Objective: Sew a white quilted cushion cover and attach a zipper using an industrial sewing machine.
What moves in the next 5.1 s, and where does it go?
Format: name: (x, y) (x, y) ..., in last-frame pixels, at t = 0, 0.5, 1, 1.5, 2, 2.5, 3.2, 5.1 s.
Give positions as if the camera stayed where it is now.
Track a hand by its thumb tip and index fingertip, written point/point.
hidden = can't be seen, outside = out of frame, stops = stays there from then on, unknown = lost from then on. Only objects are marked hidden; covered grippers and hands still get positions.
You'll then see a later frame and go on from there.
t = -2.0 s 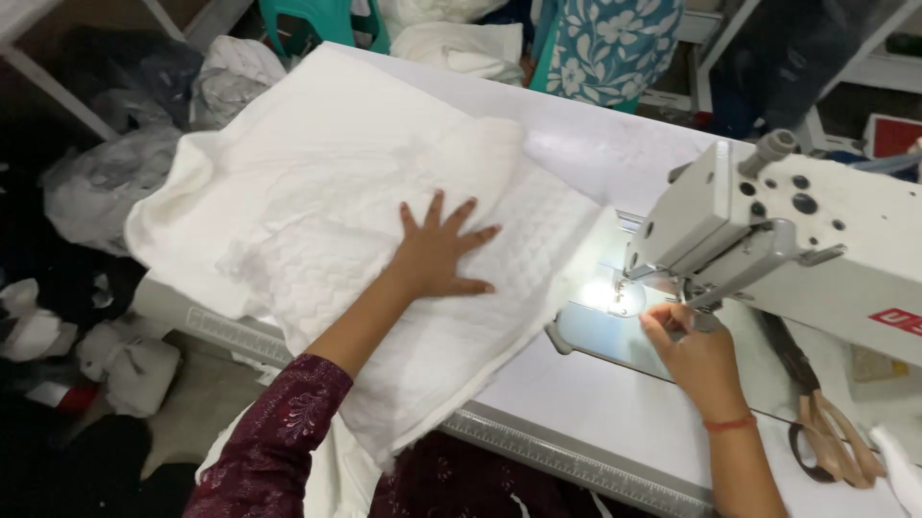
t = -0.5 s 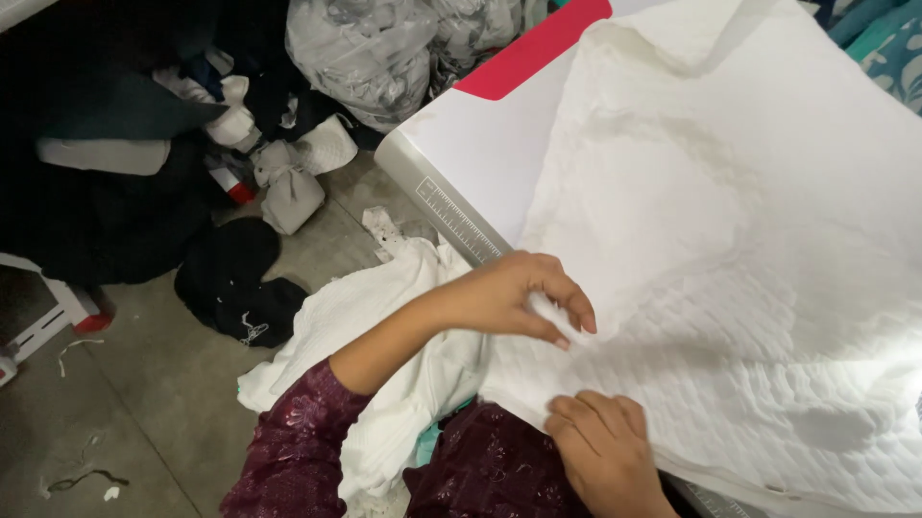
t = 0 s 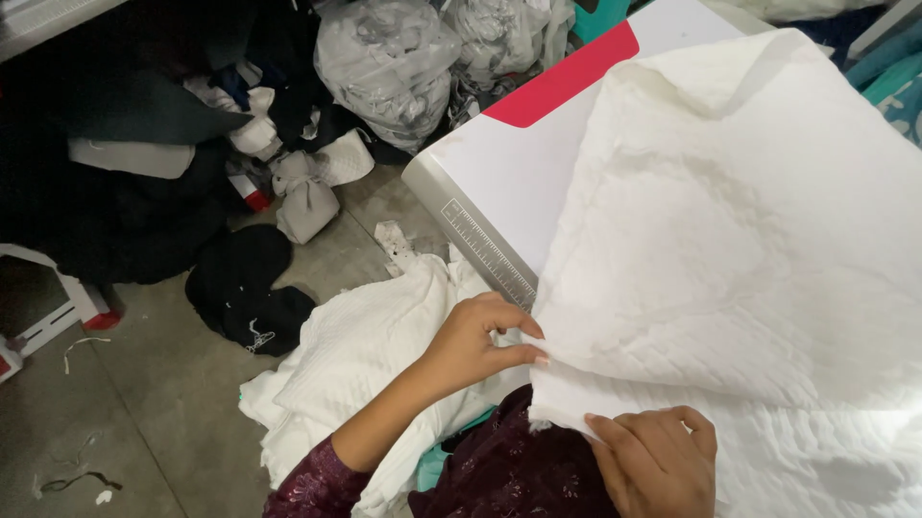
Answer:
white quilted cushion cover: (749, 273) (738, 257) (738, 255) (719, 296) (666, 292) (675, 291) (648, 242) (713, 292)
left hand: (546, 369)/(543, 345) (550, 367)/(563, 353) (555, 397)/(559, 363) (463, 353)/(468, 343) (412, 331)/(413, 321) (401, 336)/(401, 326) (391, 316)/(392, 310) outside
right hand: (601, 437)/(597, 416) (594, 392)/(604, 381) (593, 387)/(603, 384) (624, 487)/(651, 490) outside outside (814, 297)/(815, 306) outside

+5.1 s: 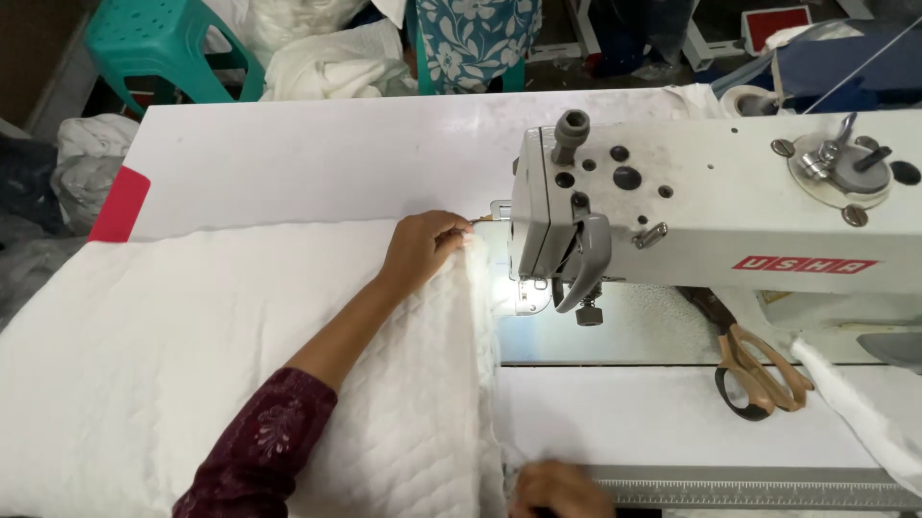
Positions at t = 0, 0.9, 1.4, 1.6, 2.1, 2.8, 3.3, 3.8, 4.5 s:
white quilted cushion cover: (245, 367) (235, 406) (246, 408) (252, 400) (256, 395) (267, 396) (264, 396) (255, 396) (252, 397)
tan-handled tailor's scissors: (732, 338) (732, 338) (732, 338) (732, 338) (738, 337) (620, 461) (742, 418) (741, 390) (741, 390)
left hand: (464, 238)/(466, 232) (465, 306)/(475, 298) (479, 323)/(483, 315) (482, 321)/(485, 313) (485, 320)/(488, 312) (487, 320)/(491, 312) (487, 320)/(490, 297) (483, 316)/(487, 294) (488, 307)/(483, 303)
right hand: (527, 498)/(537, 504) (547, 290)/(558, 297) (580, 349)/(590, 320) (592, 347)/(602, 315) (725, 388)/(734, 346) (698, 500)/(615, 454) (724, 468)/(741, 419) (508, 336)/(512, 315) (499, 316)/(507, 321)

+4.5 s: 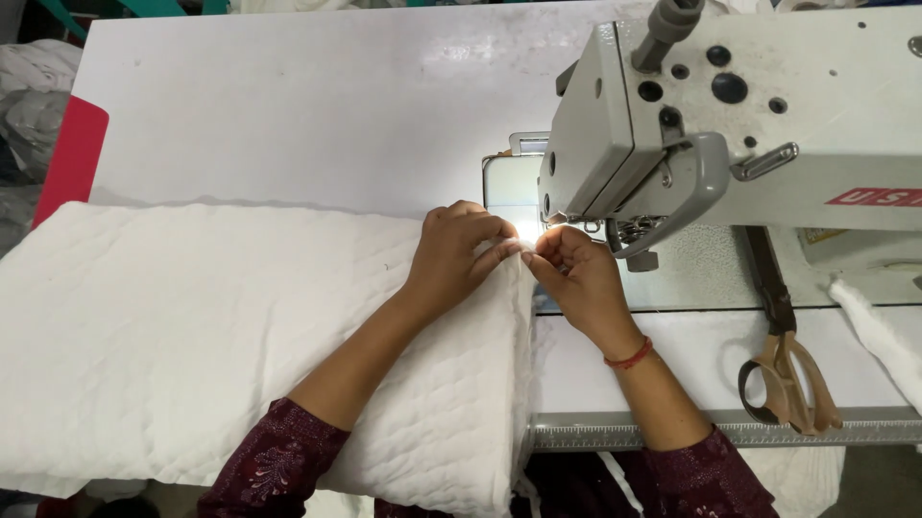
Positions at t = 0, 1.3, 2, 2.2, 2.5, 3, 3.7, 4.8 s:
white quilted cushion cover: (267, 345) (275, 354) (284, 349) (284, 350) (299, 351) (302, 345) (299, 340) (324, 331)
left hand: (517, 247)/(511, 242) (510, 237)/(503, 243) (525, 235)/(517, 232) (520, 230)/(515, 229) (537, 255)/(529, 259) (550, 259)/(539, 264) (542, 245)/(535, 247) (537, 236)/(534, 235)
right hand: (527, 257)/(536, 262) (515, 389)/(512, 382) (538, 369)/(538, 366) (538, 360)/(538, 355) (550, 390)/(546, 382) (560, 263)/(575, 252) (564, 249)/(575, 247) (579, 248)/(580, 248)

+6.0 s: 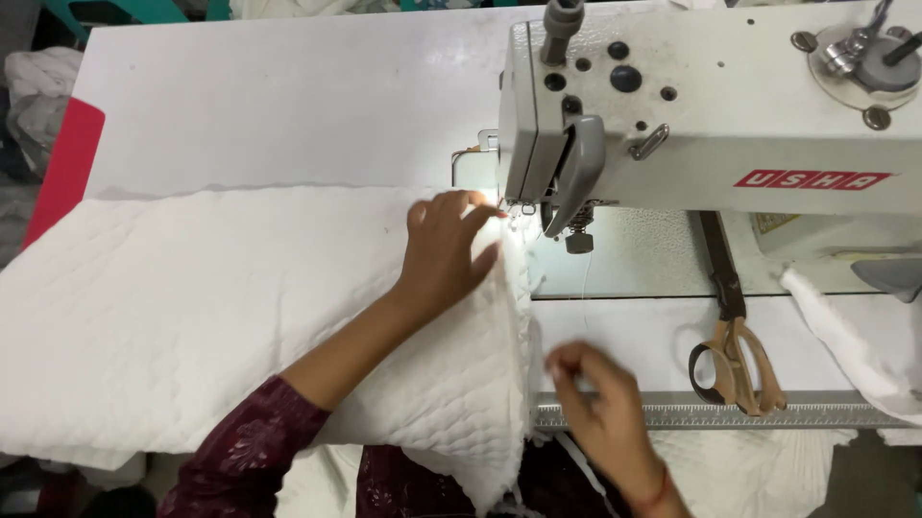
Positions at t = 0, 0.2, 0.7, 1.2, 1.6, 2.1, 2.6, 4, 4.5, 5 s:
white quilted cushion cover: (274, 319) (273, 322) (249, 351) (206, 405) (213, 405) (215, 434) (211, 408) (162, 474) (162, 473) (253, 393)
left hand: (493, 248)/(498, 219) (503, 432)/(504, 396) outside outside outside outside outside outside outside outside
right hand: (554, 363)/(553, 359) (520, 477)/(523, 456) outside (484, 334)/(468, 309) (466, 391)/(467, 384) outside (513, 484)/(518, 456) outside outside (490, 463)/(483, 455)

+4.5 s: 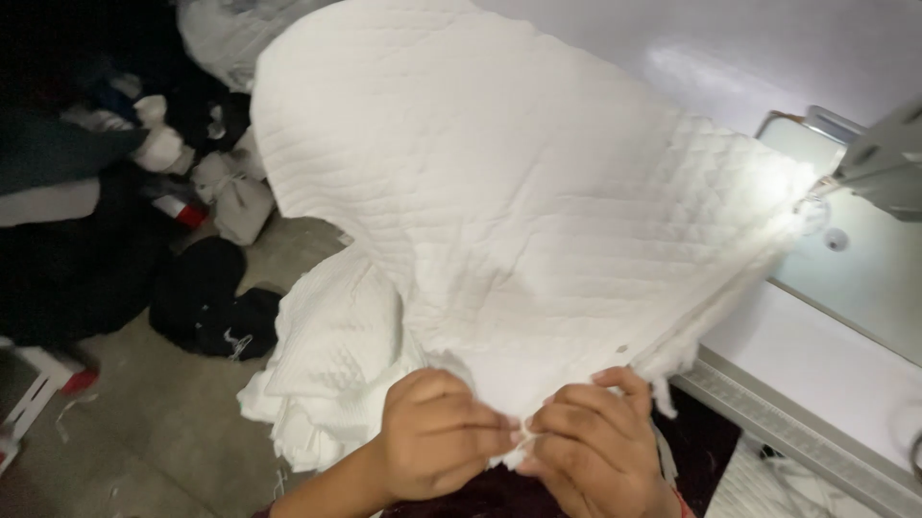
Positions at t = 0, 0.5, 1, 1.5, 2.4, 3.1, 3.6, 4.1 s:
white quilted cushion cover: (511, 194) (547, 195) (557, 185) (591, 149) (601, 117) (621, 91) (662, 87) (620, 104)
left hand: (509, 448)/(514, 440) (555, 508)/(555, 507) (569, 508)/(568, 505) (633, 298)/(650, 288) (678, 231)/(673, 227) (733, 148)/(723, 138) (798, 260)/(815, 248) (704, 357)/(715, 354)
right hand: (528, 446)/(549, 441) (746, 381)/(754, 368) (825, 261)/(810, 228) (777, 340)/(770, 314) (790, 348)/(780, 327) (847, 262)/(840, 251) (635, 308)/(633, 273) (625, 401)/(624, 376)

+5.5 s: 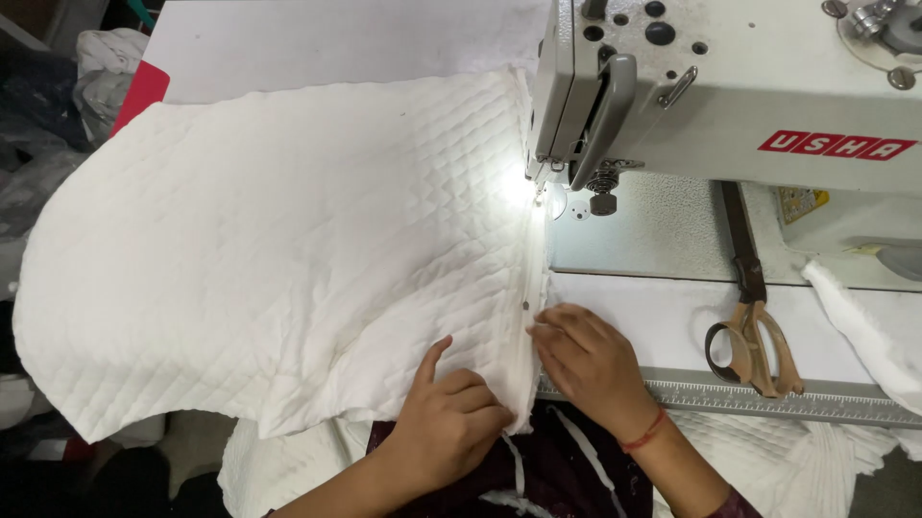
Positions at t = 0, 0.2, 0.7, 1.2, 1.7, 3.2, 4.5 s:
white quilted cushion cover: (295, 252) (288, 253) (293, 251) (295, 231) (316, 211) (320, 165) (310, 177)
left hand: (494, 425)/(502, 421) (490, 426)/(500, 423) (497, 414)/(500, 410) (495, 396)/(493, 398) (498, 367)/(498, 369) (525, 282)/(532, 266) (518, 217)/(529, 209)
right hand: (539, 344)/(533, 331) (540, 301)/(526, 285) (545, 333)/(535, 323) (557, 345)/(541, 330) (562, 329)/(539, 303) (567, 242)/(560, 229) (573, 234)/(550, 218)

